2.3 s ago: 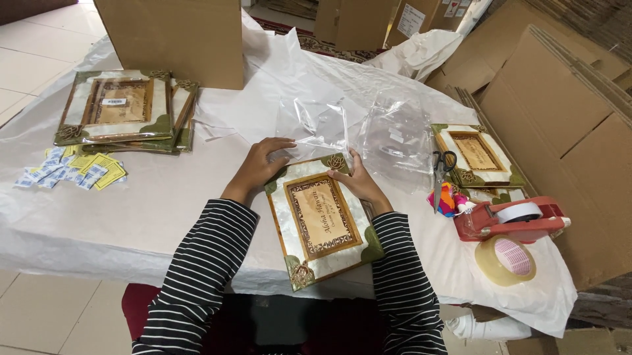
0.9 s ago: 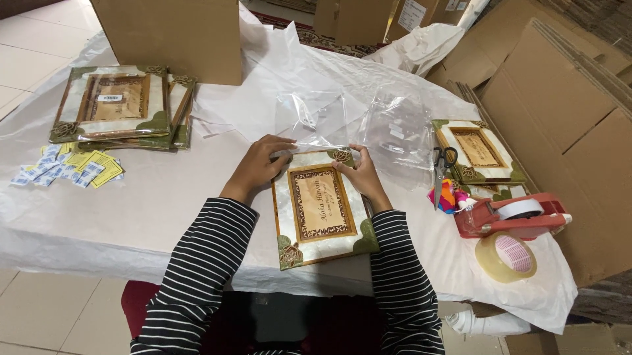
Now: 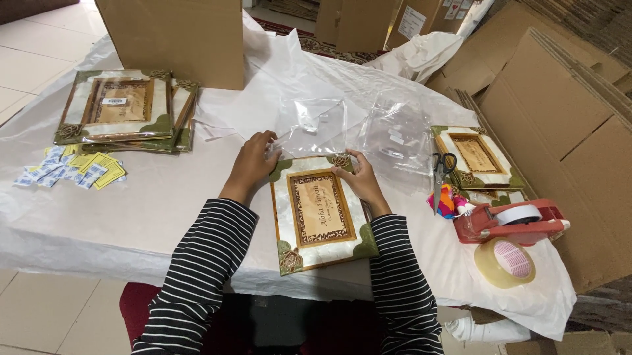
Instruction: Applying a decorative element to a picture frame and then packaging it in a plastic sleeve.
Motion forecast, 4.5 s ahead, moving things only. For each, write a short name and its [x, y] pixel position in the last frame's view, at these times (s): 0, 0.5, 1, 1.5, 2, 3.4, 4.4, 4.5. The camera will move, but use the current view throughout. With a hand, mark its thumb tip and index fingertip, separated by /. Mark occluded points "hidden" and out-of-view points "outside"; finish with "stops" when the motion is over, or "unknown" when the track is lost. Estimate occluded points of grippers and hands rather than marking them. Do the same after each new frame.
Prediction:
clear plastic sleeve: [312, 127] [312, 126] [314, 125] [315, 124] [316, 124] [308, 119] [301, 117] [302, 118]
left hand: [277, 153]/[275, 139] [271, 152]/[274, 148] [273, 153]/[276, 147] [277, 154]/[280, 146] [280, 155]/[283, 146] [277, 149]/[273, 122] [262, 141]/[270, 130] [265, 144]/[270, 131]
right hand: [334, 170]/[345, 149] [333, 168]/[347, 146] [338, 165]/[353, 147] [338, 163]/[353, 146] [337, 164]/[352, 147] [340, 160]/[352, 141] [337, 159]/[354, 138] [339, 158]/[356, 138]

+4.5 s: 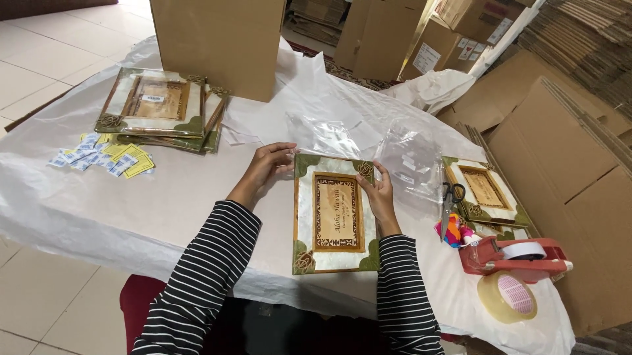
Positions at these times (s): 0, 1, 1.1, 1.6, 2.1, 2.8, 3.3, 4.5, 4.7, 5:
white picture frame with green corners: [337, 213] [360, 169] [366, 158] [341, 141] [266, 102] [302, 168] [302, 176] [324, 211] stops
clear plastic sleeve: [326, 136] hidden hidden [370, 183] [370, 183] [344, 120] [341, 118] [352, 138] stops
left hand: [291, 156]/[296, 145] [290, 142]/[304, 148] [307, 160]/[318, 157] [282, 140]/[286, 129] [226, 117]/[232, 114] [258, 123]/[257, 129] [266, 123]/[264, 130] [316, 152]/[312, 153] [308, 159]/[305, 159] [308, 161]/[304, 158]
right hand: [358, 178]/[375, 160] [401, 177]/[415, 188] [405, 181]/[418, 196] [430, 181]/[400, 162] [360, 172]/[363, 168] [354, 153]/[357, 146] [354, 130]/[358, 117] [363, 169]/[377, 150] stops

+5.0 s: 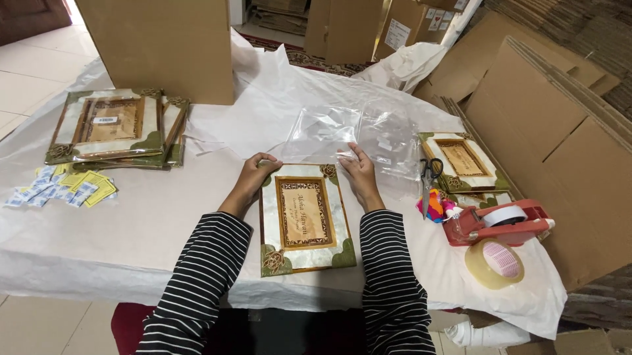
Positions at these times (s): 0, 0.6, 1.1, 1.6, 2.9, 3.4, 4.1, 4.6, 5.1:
white picture frame with green corners: [304, 213] [307, 216] [309, 215] [316, 220] [322, 227] [325, 233] [328, 238] [327, 240] [321, 230]
clear plastic sleeve: [321, 136] [316, 137] [308, 136] [305, 139] [310, 143] [306, 147] [313, 146] [311, 148] [319, 147]
left hand: [282, 163]/[277, 160] [286, 166]/[280, 163] [292, 159]/[266, 154] [297, 165]/[283, 158] [300, 175]/[291, 162] [306, 182]/[292, 166] [310, 189]/[299, 168] [308, 189]/[294, 168] [302, 179]/[283, 161]
right hand: [341, 161]/[351, 143] [344, 160]/[347, 145] [343, 157]/[341, 144] [337, 160]/[335, 147] [346, 161]/[342, 153] [341, 166]/[340, 157] [346, 170]/[346, 164] [343, 166]/[345, 166] [348, 172]/[352, 174]

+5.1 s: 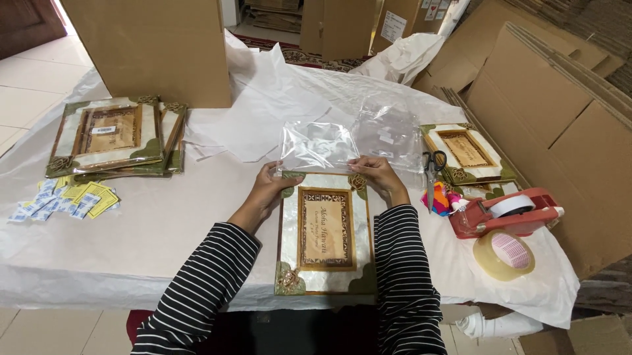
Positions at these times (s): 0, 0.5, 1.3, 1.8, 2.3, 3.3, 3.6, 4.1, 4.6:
white picture frame with green corners: [325, 230] [316, 222] [309, 211] [313, 193] [332, 173] stops
clear plastic sleeve: [319, 146] [321, 143] [309, 136] [310, 80] [338, 36] [340, 51] stops
left hand: [303, 179]/[283, 162] [296, 174]/[279, 162] [283, 164]/[272, 152] [284, 140]/[272, 129] [296, 133]/[292, 133] [289, 138]/[283, 131] [288, 138]/[284, 131] [292, 143]/[291, 137] [290, 145]/[290, 139]
right hand: [349, 170]/[353, 171] [348, 172]/[351, 170] [341, 171]/[341, 163] [349, 146]/[353, 135] [383, 145]/[387, 145] [394, 135]/[398, 132] [393, 138]/[393, 136] [397, 134]/[392, 133] [392, 133]/[386, 136]

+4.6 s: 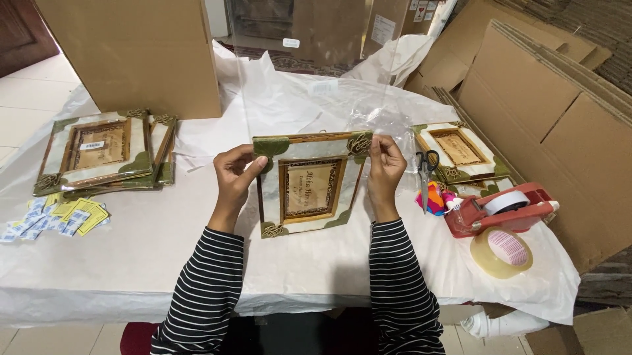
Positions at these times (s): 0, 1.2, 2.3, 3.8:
clear plastic sleeve: [313, 61] [311, 62] [307, 65] [315, 82]
right hand: [374, 139]/[369, 142] [373, 144]/[375, 144] [366, 147]/[365, 150] [367, 153]/[364, 145]

